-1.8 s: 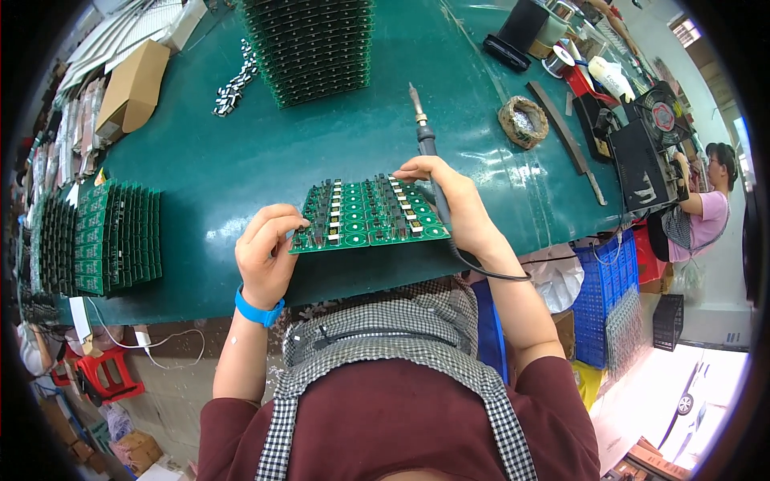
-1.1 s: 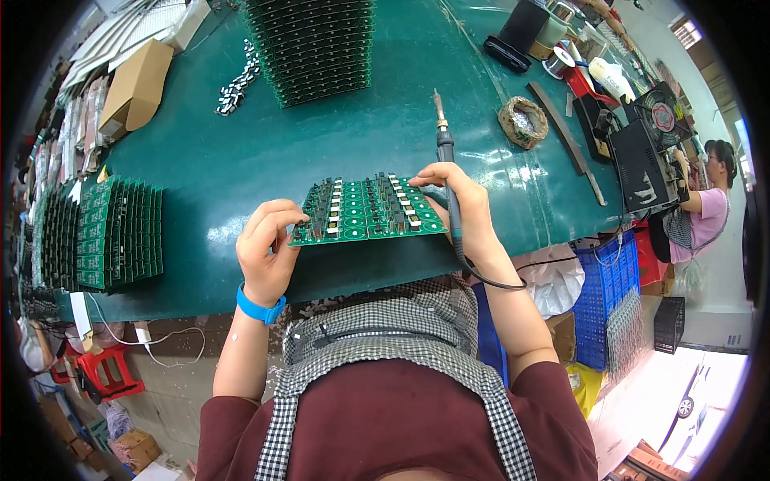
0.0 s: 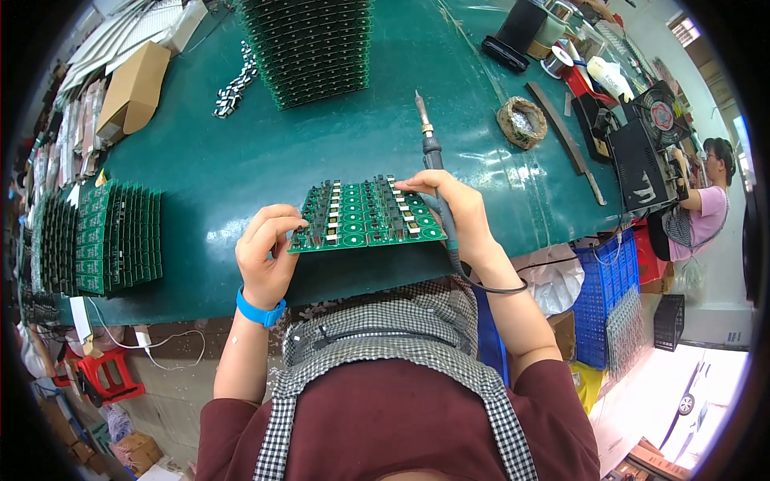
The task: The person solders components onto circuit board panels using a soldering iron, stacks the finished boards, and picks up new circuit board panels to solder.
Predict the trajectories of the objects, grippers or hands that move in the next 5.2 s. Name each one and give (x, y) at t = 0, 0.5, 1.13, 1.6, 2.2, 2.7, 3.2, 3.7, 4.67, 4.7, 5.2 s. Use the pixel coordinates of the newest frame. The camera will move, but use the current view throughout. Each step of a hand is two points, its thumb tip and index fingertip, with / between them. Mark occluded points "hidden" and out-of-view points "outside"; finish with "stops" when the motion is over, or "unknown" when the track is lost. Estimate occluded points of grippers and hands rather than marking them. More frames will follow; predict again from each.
soldering iron: (433, 153) (449, 157) (471, 168) (530, 162) (444, 160) (463, 184) (492, 186) (464, 203) (451, 203) (451, 203) (461, 207)
green circuit board panel: (365, 214) (363, 211) (371, 207) (378, 213) (378, 213) (380, 219) (399, 202) stops
thin solder wire: hidden hidden hidden (203, 225) (402, 217) (395, 205) (389, 194) (383, 184) stops
right hand: (419, 207)/(413, 180) (423, 201)/(427, 178) (433, 209)/(448, 189) (510, 186)/(519, 184) (399, 224)/(414, 200) (435, 213)/(440, 200) (548, 222)/(506, 177) (469, 208)/(470, 195) unknown

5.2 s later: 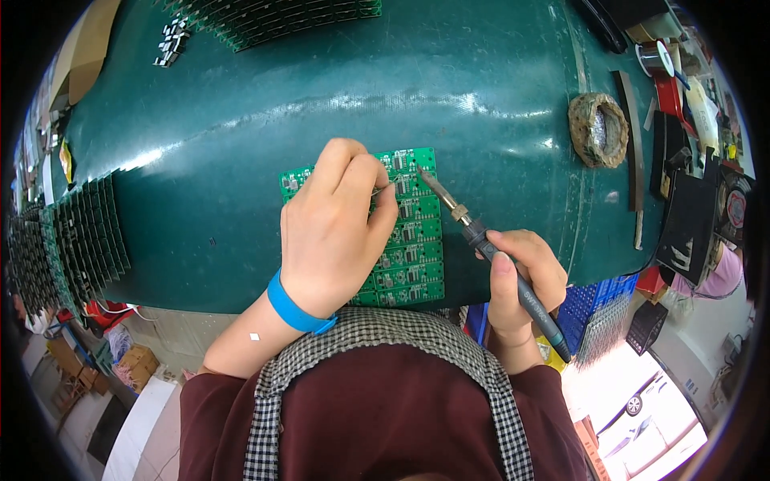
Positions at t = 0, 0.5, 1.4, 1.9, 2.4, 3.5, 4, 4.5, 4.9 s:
soldering iron: (482, 242) (469, 252) (469, 274) (482, 290) (466, 297) (464, 319) (467, 324) (475, 333) (469, 338)
thin solder wire: (380, 190) hidden hidden (393, 230) hidden hidden (399, 266) (399, 279) (402, 282)
left hand: (381, 190)/(376, 183) (383, 200)/(384, 191) (388, 218)/(394, 208) (389, 232)/(389, 225) (399, 239)/(403, 231) (395, 256)/(399, 255) (394, 267)/(398, 267) (397, 278)/(399, 277) (397, 283)/(402, 283)
right hand: (484, 254)/(492, 236) (477, 257)/(481, 244) (484, 285)/(481, 268) (487, 297)/(490, 283) (476, 304)/(478, 292) (478, 325)/(479, 313) (479, 327)/(478, 318) (485, 340)/(483, 329) (482, 347)/(479, 333)

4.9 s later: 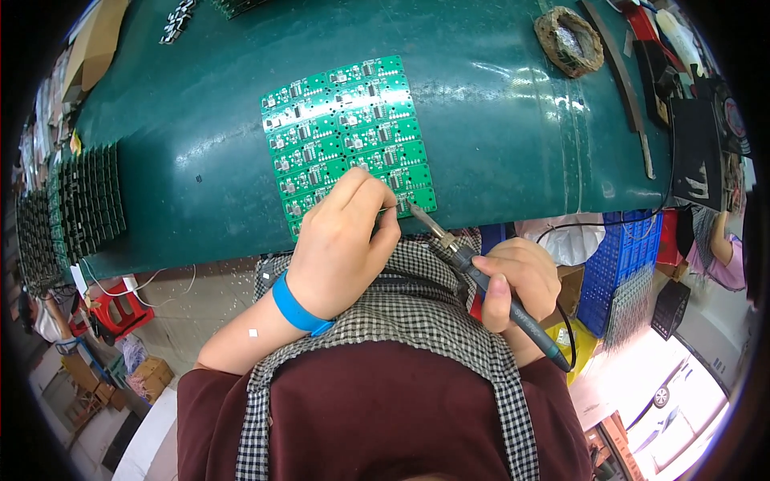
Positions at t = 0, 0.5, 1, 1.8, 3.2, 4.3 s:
soldering iron: (472, 267) (477, 276) (451, 189) (365, 140) (368, 178) (385, 196)
thin solder wire: (387, 208) hidden hidden hidden hidden (293, 158)
left hand: (384, 213)/(386, 206) (381, 214)/(379, 209) (93, 160)/(91, 158) unknown
right hand: (490, 276)/(484, 261) (495, 284)/(492, 270) (449, 226)/(469, 185) (378, 148)/(380, 132) (383, 190)/(384, 171) (404, 205)/(402, 186)

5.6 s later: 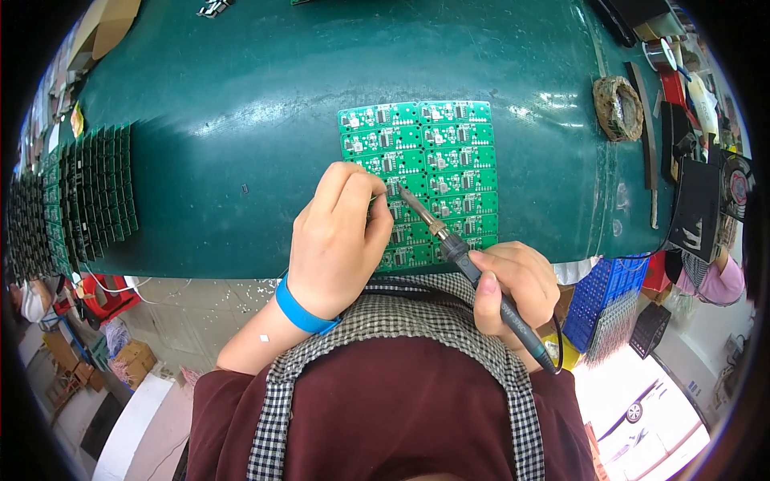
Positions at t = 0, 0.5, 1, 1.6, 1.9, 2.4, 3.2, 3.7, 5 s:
soldering iron: (462, 259) (471, 276) (463, 278) (468, 298) (462, 298) (470, 308) (464, 312) (591, 251) (548, 192)
green circuit board panel: (423, 186) (423, 186) (423, 186) (423, 186) (423, 186) (423, 186) (423, 186) (423, 186) (73, 177)
thin solder wire: (379, 196) (381, 208) (389, 214) (385, 236) (388, 232) (387, 244) hidden hidden hidden
left hand: (375, 200)/(377, 194) (377, 212)/(376, 208) (382, 218)/(385, 211) (383, 240)/(380, 234) (383, 236)/(385, 231) (382, 247)/(381, 244) (391, 251)/(396, 250) (341, 225)/(336, 205) (48, 240)/(46, 222)
right hand: (478, 268)/(478, 255) (487, 289)/(486, 275) (479, 291)/(478, 277) (485, 309)/(484, 294) (477, 308)/(477, 294) (485, 321)/(483, 307) (477, 323)/(477, 310) (585, 255)/(597, 244) (520, 204)/(518, 190)

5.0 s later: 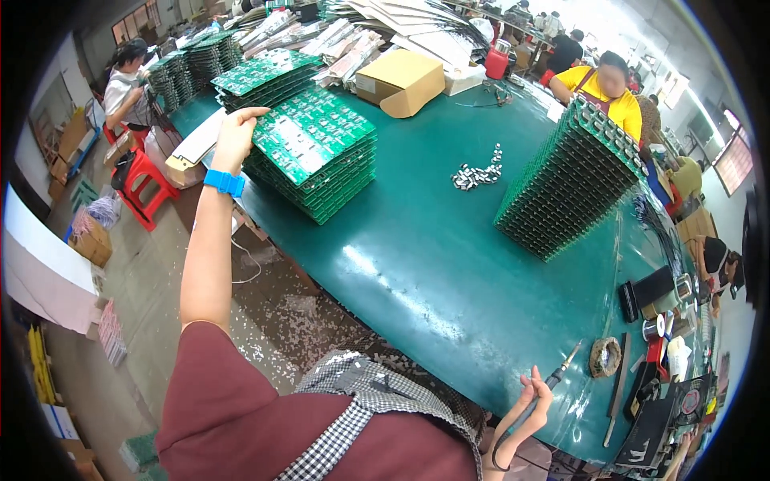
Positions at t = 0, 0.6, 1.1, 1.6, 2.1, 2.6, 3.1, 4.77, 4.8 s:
soldering iron: (550, 384) (683, 329) (629, 143) (681, 162) (660, 441) (545, 385) (544, 376) (561, 400) (563, 403)
green circuit board panel: (608, 132) (608, 132) (596, 124) (652, 136) (606, 402) (484, 368) (488, 360) (500, 370) (499, 369)
left hand: (250, 116)/(263, 109) (263, 135)/(258, 123) (288, 177)/(292, 156) (297, 189)/(286, 165) (489, 330)/(509, 306) (440, 333)/(451, 322) (433, 327)/(462, 321) (448, 334)/(471, 333) (448, 326)/(471, 327)
right hand: (532, 386)/(533, 380) (658, 320)/(663, 314) (622, 166)/(625, 160) (672, 173)/(671, 160) (638, 437)/(646, 426) (513, 389)/(525, 383) (518, 379)/(525, 375) (530, 390)/(539, 385) (531, 392)/(540, 387)

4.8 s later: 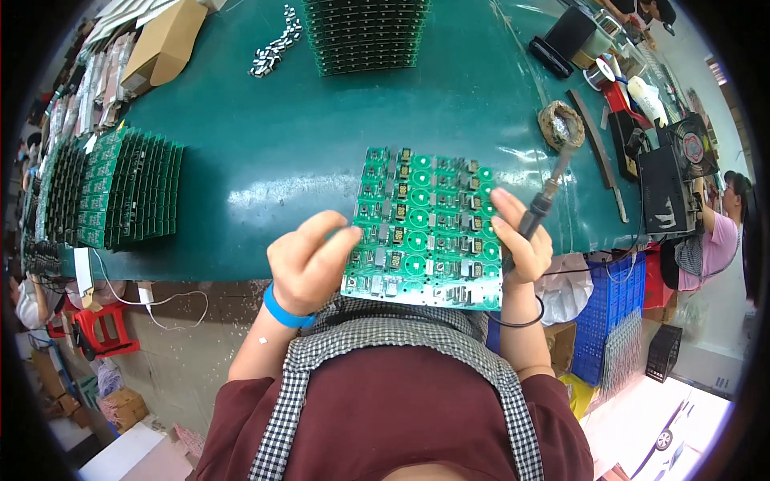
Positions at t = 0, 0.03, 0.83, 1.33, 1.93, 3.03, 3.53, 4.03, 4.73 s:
soldering iron: (534, 214) (538, 217) (517, 184) (450, 180) (526, 185) (556, 191) (505, 183) (517, 188) (499, 202)
green circuit board panel: (427, 228) (425, 228) (411, 219) (414, 226) (404, 220) (394, 218) (394, 225) stops
left hand: (339, 233)/(352, 219) (333, 225)/(346, 213) (357, 193)/(362, 175) (368, 206)/(370, 183) (350, 189)/(358, 172) (336, 191)/(342, 172) (329, 190)/(340, 173) stops
right hand: (488, 223)/(493, 212) (490, 224)/(495, 214) (463, 216)/(476, 216) (412, 221)/(424, 215) (467, 215)/(483, 214) (476, 223)/(495, 225) (461, 222)/(473, 209) (459, 226)/(477, 214) (450, 242)/(466, 231)

